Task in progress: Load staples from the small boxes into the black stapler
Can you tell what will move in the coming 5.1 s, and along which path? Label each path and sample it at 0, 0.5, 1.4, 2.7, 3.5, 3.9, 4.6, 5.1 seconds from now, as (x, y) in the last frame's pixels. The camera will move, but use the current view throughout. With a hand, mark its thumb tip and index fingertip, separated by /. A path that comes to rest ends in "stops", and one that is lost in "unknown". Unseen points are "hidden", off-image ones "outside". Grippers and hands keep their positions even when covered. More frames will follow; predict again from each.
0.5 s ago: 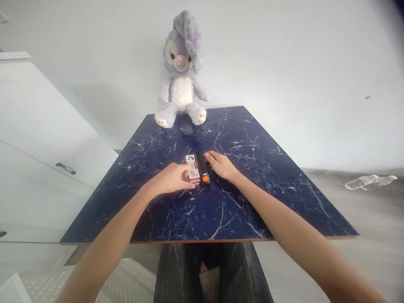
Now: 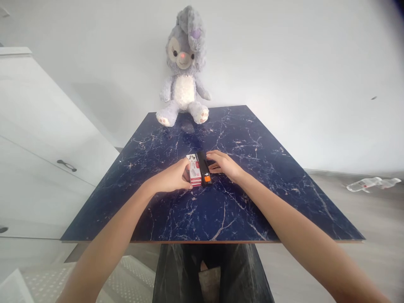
black stapler with orange button: (204, 168) (202, 169) (202, 169) (202, 170) (205, 169) (236, 146) (266, 145) (266, 145)
small white printed box: (192, 157) (192, 157) (192, 157) (192, 157) (193, 160) (223, 144) (248, 137) (248, 137)
red and white staple box: (195, 170) (193, 170) (193, 171) (193, 171) (192, 171) (224, 153) (252, 145) (252, 145)
red and white staple box: (196, 184) (195, 184) (194, 183) (194, 184) (193, 184) (225, 163) (252, 154) (252, 154)
red and white staple box: (196, 180) (195, 181) (194, 181) (194, 182) (193, 181) (225, 160) (252, 151) (252, 151)
left hand: (194, 188)/(193, 171) (194, 187)/(192, 170) (195, 185)/(191, 173) (193, 188)/(188, 154) (197, 187)/(194, 163) (229, 166)/(224, 147) (204, 145)/(203, 141) (188, 149)/(186, 150)
right hand: (208, 154)/(205, 154) (205, 158)/(203, 157) (205, 159)/(202, 159) (205, 155)/(203, 163) (202, 162)/(204, 166) (233, 144)/(233, 148) (231, 140)/(231, 138) (207, 150)/(211, 155)

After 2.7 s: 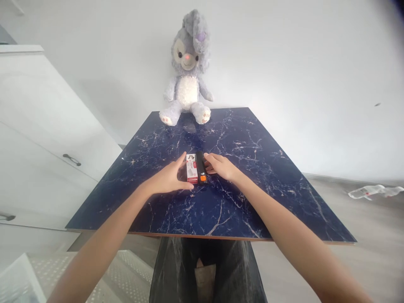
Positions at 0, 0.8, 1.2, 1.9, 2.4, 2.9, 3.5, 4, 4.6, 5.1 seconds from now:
black stapler with orange button: (201, 167) (203, 167) (234, 146) (263, 146) (263, 146) (263, 146) (263, 146) (263, 146) (263, 146) (254, 139)
small white printed box: (191, 157) (192, 158) (223, 144) (248, 139) (248, 139) (248, 139) (248, 139) (248, 139) (245, 139) (243, 139)
red and white staple box: (192, 169) (191, 169) (224, 153) (251, 147) (251, 147) (251, 147) (251, 147) (251, 147) (249, 146) (247, 146)
red and white staple box: (193, 182) (192, 182) (224, 163) (251, 156) (251, 156) (251, 156) (251, 156) (251, 156) (249, 156) (246, 155)
red and white staple box: (193, 179) (192, 179) (224, 160) (251, 153) (251, 153) (251, 153) (251, 153) (251, 153) (249, 152) (247, 152)
left hand: (191, 185)/(189, 152) (195, 184)/(193, 161) (227, 166)/(224, 148) (204, 144)/(203, 140) (188, 148)/(187, 149) (188, 148)/(189, 146) (187, 147)/(188, 143) (187, 147)/(187, 143) (172, 146)/(175, 145) (142, 145)/(138, 138)
right hand: (204, 154)/(202, 162) (201, 161)/(203, 165) (232, 145)/(232, 149) (230, 141)/(230, 139) (207, 150)/(211, 155) (223, 134)/(220, 145) (201, 153)/(206, 159) (193, 162)/(195, 165) (237, 135)/(239, 127) (250, 141)/(251, 139)

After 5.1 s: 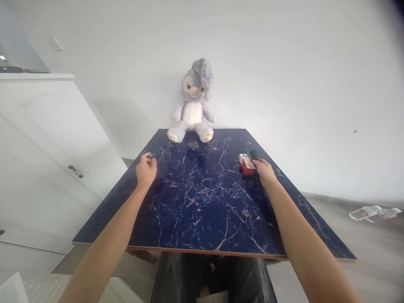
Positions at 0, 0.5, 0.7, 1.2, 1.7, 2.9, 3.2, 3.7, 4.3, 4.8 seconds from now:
black stapler with orange button: (254, 158) (195, 164) (172, 168) (172, 167) (170, 170) (180, 167) stops
small white printed box: (244, 157) (189, 163) (171, 162) (172, 160) stops
red and white staple box: (248, 164) (187, 171) (164, 170) (161, 168) (159, 166) (158, 155) (173, 171) (179, 172) (180, 174) (181, 170)
red and white staple box: (248, 173) (187, 181) (164, 179) hidden hidden hidden hidden hidden hidden hidden
red and white staple box: (248, 169) (186, 178) (163, 176) hidden hidden (161, 166) stops
left hand: (154, 160)/(151, 154) (157, 162)/(156, 159) (154, 161)/(157, 160) (162, 174)/(162, 161) (160, 170)/(160, 164) (155, 158)/(155, 155) (172, 169)/(171, 167) (178, 172)/(177, 170) (177, 174)/(177, 171) (175, 172)/(178, 166)
right hand: (251, 160)/(251, 158) (192, 167)/(196, 162) (174, 168)/(180, 161) (175, 171)/(176, 164) (184, 168)/(180, 164) (200, 165)/(195, 164) (196, 165)/(194, 164) (193, 167)/(189, 166) (193, 166)/(195, 163) (194, 164)/(195, 163)

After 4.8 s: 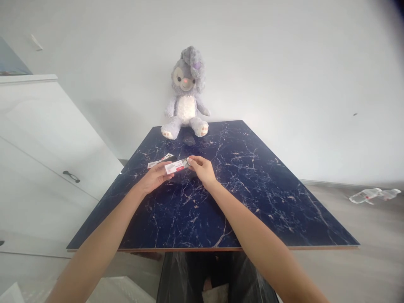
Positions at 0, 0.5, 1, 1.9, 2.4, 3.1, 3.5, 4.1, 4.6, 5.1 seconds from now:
black stapler with orange button: (173, 161) (173, 161) (173, 161) (159, 170) (158, 171) (167, 167) stops
red and white staple box: (175, 167) (176, 169) (170, 168) (149, 161) (147, 162) (144, 159) (145, 160) (154, 161) stops
left hand: (168, 170)/(172, 163) (168, 173)/(171, 166) (165, 172)/(168, 163) (140, 157)/(144, 156) (135, 159)/(147, 157) (159, 169)/(161, 164) (145, 161)/(141, 160) (153, 165)/(154, 162) (156, 164)/(159, 160) (154, 163)/(159, 159)
right hand: (187, 160)/(189, 159) (182, 164)/(180, 164) (181, 166)/(178, 164) (176, 169)/(180, 153) (173, 178)/(170, 157) (178, 159)/(169, 153) (175, 158)/(173, 154) (176, 156)/(171, 155) (175, 150)/(176, 144) (173, 147)/(171, 147)

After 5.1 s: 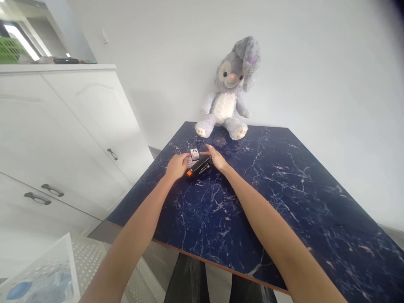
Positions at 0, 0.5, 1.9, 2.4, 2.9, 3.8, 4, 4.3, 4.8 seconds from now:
black stapler with orange button: (199, 167) (202, 166) (203, 161) (203, 161) (220, 160) (272, 201) (287, 221) (287, 221) (270, 197)
small white printed box: (194, 154) (194, 154) (194, 154) (196, 150) (229, 167) (276, 202) stops
red and white staple box: (186, 156) (186, 156) (186, 156) (186, 156) (186, 156) (257, 182) (261, 183) stops
red and white staple box: (191, 163) hidden (192, 164) (192, 164) (192, 164) (275, 205) (298, 216) stops
left hand: (187, 158)/(192, 155) (202, 169)/(206, 158) (234, 161)/(237, 160) (202, 149)/(197, 149) (228, 166)/(225, 157) (248, 173)/(250, 169) (201, 158)/(197, 154) (226, 167)/(224, 165) (255, 208)/(264, 188)
right hand: (209, 145)/(205, 145) (236, 162)/(227, 165) (254, 174)/(252, 169) (255, 173)/(253, 168) (255, 173)/(253, 168) (273, 160)/(257, 162) (279, 158)/(259, 163) (283, 158)/(262, 164) (270, 163)/(260, 168)

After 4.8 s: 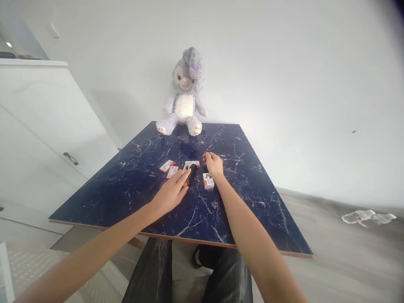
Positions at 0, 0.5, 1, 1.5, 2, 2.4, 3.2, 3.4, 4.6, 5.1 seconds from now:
black stapler with orange button: (191, 175) (189, 171) (183, 165) (180, 163) (180, 163) (179, 163) (180, 163) (180, 165) (185, 167) (185, 167)
red and white staple box: (192, 164) (195, 163) (196, 164) (196, 164) (189, 164) (198, 163) (202, 163) (202, 163) (164, 162) (159, 157)
left hand: (189, 187)/(195, 171) (186, 177)/(191, 167) (177, 166)/(181, 159) (173, 168)/(177, 159) (170, 167)/(172, 161) (165, 163)/(170, 157) (171, 168)/(175, 159) (170, 169)/(174, 160) (167, 161)/(177, 159) (163, 157)/(169, 156)
right hand: (208, 152)/(203, 157) (205, 156)/(202, 157) (204, 162)/(200, 160) (200, 168)/(196, 163) (190, 169)/(192, 164) (201, 168)/(201, 165) (212, 164)/(212, 158) (209, 165)/(212, 159) (180, 170)/(176, 158) (180, 169)/(180, 159)

